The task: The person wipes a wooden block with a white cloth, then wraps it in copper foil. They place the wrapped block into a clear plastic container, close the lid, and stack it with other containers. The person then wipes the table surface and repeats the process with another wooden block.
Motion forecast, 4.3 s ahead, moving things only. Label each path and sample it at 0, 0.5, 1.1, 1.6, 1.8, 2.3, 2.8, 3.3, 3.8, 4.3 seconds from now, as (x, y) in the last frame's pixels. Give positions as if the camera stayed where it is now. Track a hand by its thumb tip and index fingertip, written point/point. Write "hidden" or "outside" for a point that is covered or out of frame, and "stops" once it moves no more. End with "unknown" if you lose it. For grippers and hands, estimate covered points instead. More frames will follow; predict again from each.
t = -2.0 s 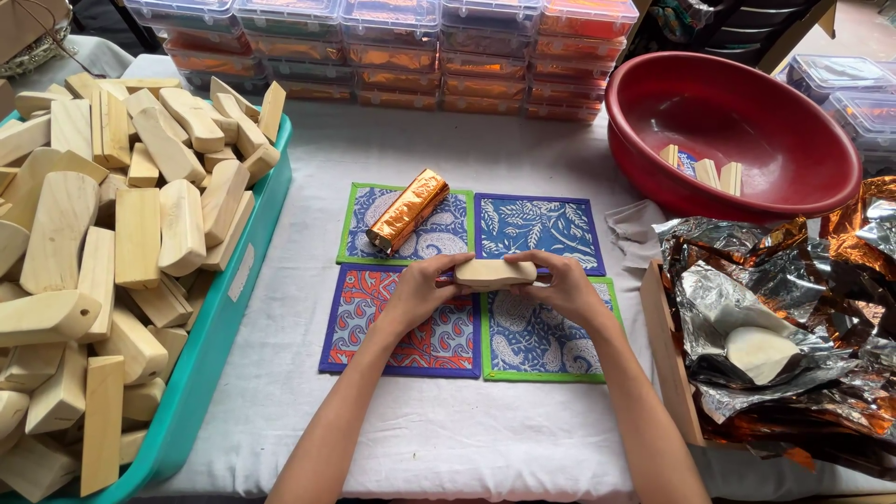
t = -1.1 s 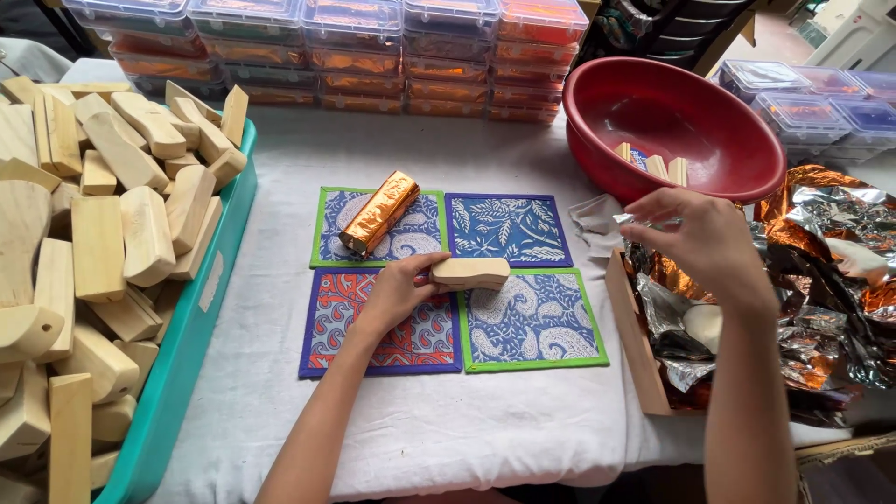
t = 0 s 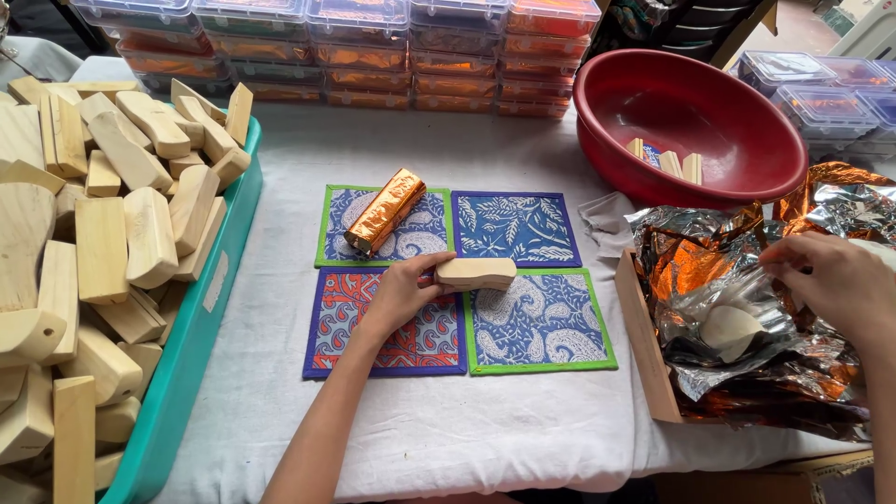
pale wooden block: (475, 273) (475, 270) hidden hidden hidden (476, 272) (485, 264) (550, 217) (493, 259) (488, 273)
copper and silver foil sheet: (735, 294) (737, 177) (447, 237) (456, 226) (459, 216) (428, 192) (411, 150) (455, 261) (462, 236) (471, 238)
left hand: (444, 287)/(454, 250) (444, 286)/(453, 248) (419, 257)/(425, 243) (448, 256)/(427, 218) (444, 251)/(434, 220) (419, 228)/(392, 194) (456, 229)/(451, 213) (506, 314)/(499, 289) (474, 289)/(452, 245) (454, 292)/(455, 242)
right hand: (774, 268)/(773, 261) (829, 198)/(832, 201) (520, 303)/(507, 286) (497, 286)/(497, 245) (504, 268)/(502, 235) (486, 286)/(515, 226) (500, 281)/(503, 245) (556, 240)/(573, 214) (510, 279)/(521, 241) (500, 286)/(511, 263)

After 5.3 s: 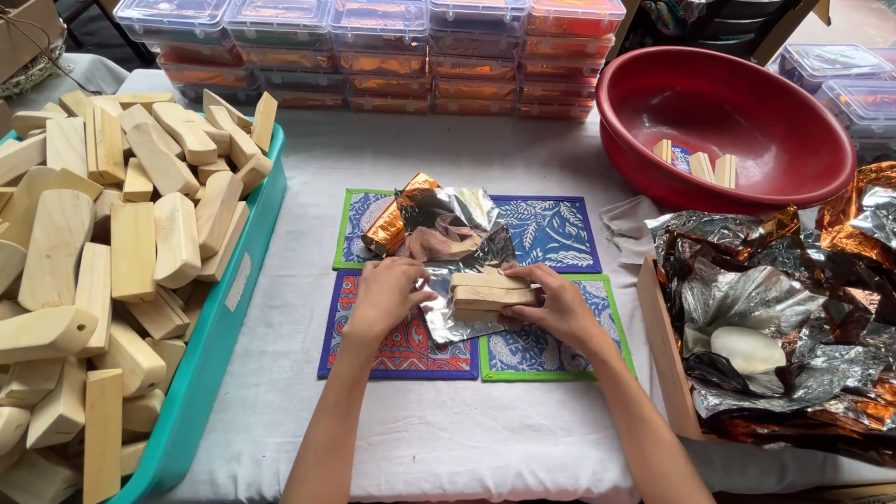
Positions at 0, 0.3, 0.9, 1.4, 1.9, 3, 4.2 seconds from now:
copper and silver foil sheet: (459, 259) (486, 252) (491, 253) (491, 248) (491, 247) (488, 244) (490, 266)
left hand: (435, 294)/(425, 278) (445, 285)/(455, 276) (472, 312)/(474, 248) (468, 324)/(458, 244) (477, 311)/(476, 249) (493, 320)/(483, 287) (478, 285)/(474, 282)
right hand: (507, 313)/(506, 274) (511, 305)/(512, 262) (506, 318)/(505, 270) (511, 313)/(511, 269) (516, 313)/(512, 266) (515, 309)/(507, 268) (523, 287)/(518, 283)

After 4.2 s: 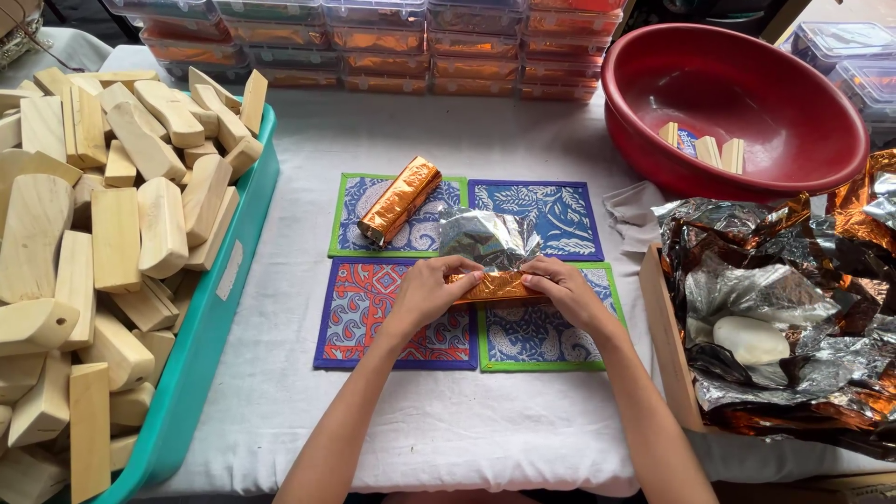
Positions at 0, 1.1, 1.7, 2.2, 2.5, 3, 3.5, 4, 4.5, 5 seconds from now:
copper and silver foil sheet: (493, 256) (492, 257) (494, 257) (498, 258) (496, 269) (497, 272) (499, 272) (497, 269) (503, 272) (502, 276)
left hand: (480, 276)/(476, 272) (503, 295)/(497, 281) (483, 305)/(492, 261) (483, 299)/(476, 244) (495, 312)/(477, 255) (470, 256)/(448, 222) (472, 258)/(449, 230) (484, 263)/(445, 221) (485, 267)/(457, 223) (486, 267)/(478, 240)
right hand: (526, 278)/(521, 274) (515, 289)/(521, 279) (518, 305)/(512, 262) (517, 300)/(516, 253) (519, 307)/(513, 268) (520, 307)/(514, 269) (520, 307)/(513, 268) (521, 307)/(513, 269) (514, 294)/(529, 241) (527, 282)/(525, 253)

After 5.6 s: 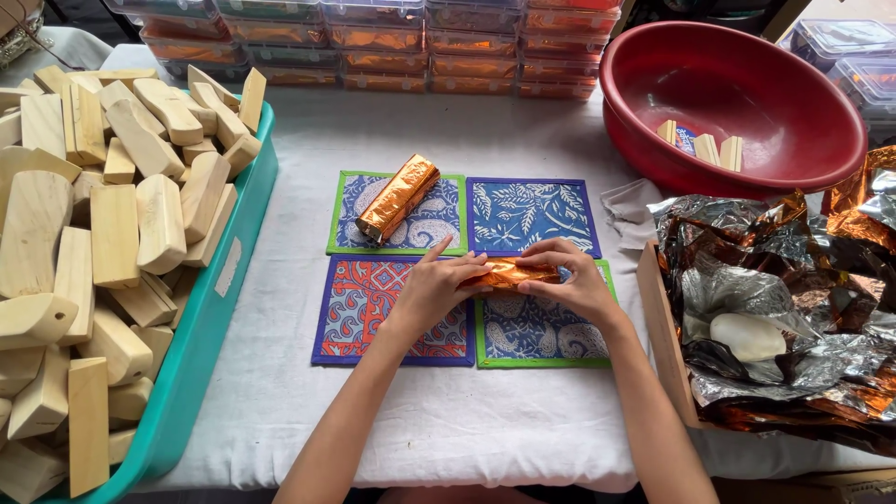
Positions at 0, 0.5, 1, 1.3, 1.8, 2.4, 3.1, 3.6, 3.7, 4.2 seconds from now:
pale wooden block: (504, 276) (501, 283) (502, 278) (506, 276) (507, 277) (495, 286) (439, 219) (436, 210) stops
copper and silver foil sheet: (504, 274) (501, 283) (502, 278) (506, 276) (507, 277) (495, 286) (439, 219) (436, 210) stops
left hand: (482, 290)/(488, 267) (482, 273)/(481, 271) (490, 293)/(484, 273) (487, 287)/(483, 271) (488, 290)/(484, 273) (485, 274)/(479, 269) (430, 221)/(421, 218) (421, 214)/(408, 224) (414, 211)/(408, 217) (428, 224)/(446, 184)
right hand: (524, 290)/(519, 264) (522, 279)/(515, 267) (521, 268)/(518, 259) (538, 251)/(543, 254) (548, 250)/(564, 220) (503, 294)/(509, 255) (496, 294)/(513, 242) (494, 295)/(506, 248) stops

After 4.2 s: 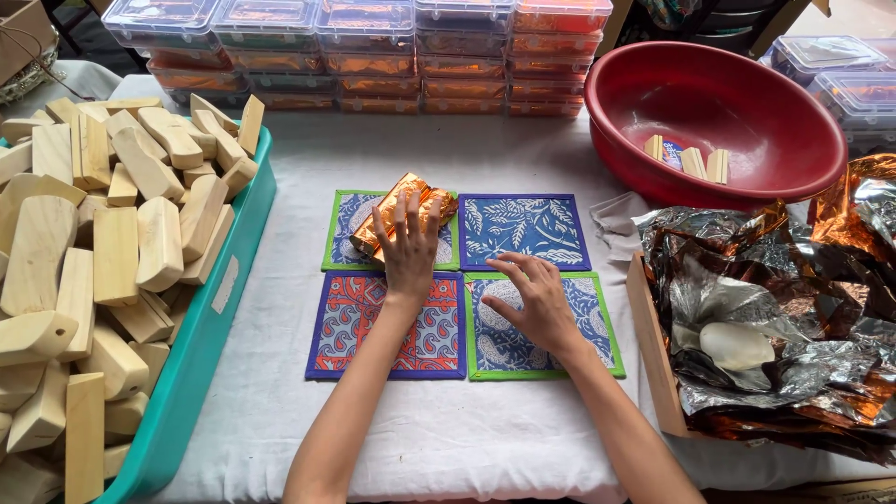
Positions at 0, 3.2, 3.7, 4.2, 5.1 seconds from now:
clear plastic container with hinged lid: hidden hidden (583, 230) (535, 243) (526, 245)
left hand: (420, 237)/(436, 198) (505, 308)/(504, 285) (469, 315)/(458, 251) (475, 276)/(472, 266) (456, 262)/(437, 241)

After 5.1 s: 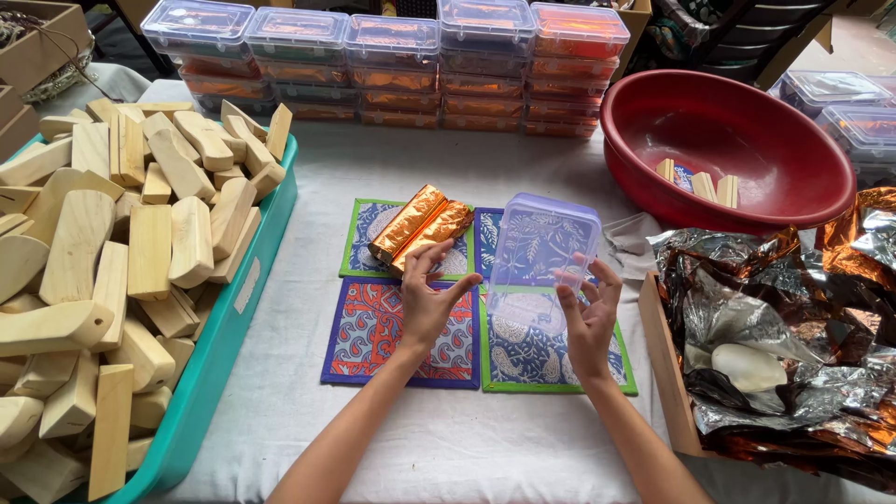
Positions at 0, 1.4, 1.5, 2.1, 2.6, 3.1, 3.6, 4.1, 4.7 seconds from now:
clear plastic container with hinged lid: (542, 260) (503, 267) (502, 273) (511, 291) (495, 288) (505, 284) (509, 285) (500, 276) (500, 276)
small white cloth: (630, 242) (630, 242) (630, 242) (630, 242) (630, 242) (630, 242) (630, 242) (629, 241) (517, 293)
left hand: (473, 275)/(454, 254) (486, 294)/(478, 258) (490, 302)/(482, 264) (465, 275)/(452, 267) (467, 276)/(444, 243) (488, 303)/(466, 241) (466, 281)/(453, 254) (459, 278)/(462, 261) (455, 279)/(461, 258)
right hand: (559, 288)/(586, 261) (569, 296)/(574, 251) (537, 319)/(572, 255) (541, 310)/(574, 254) (530, 338)/(544, 264) (569, 309)/(542, 287) (579, 235)/(596, 222) (582, 235)/(610, 220) (552, 262)/(559, 236)

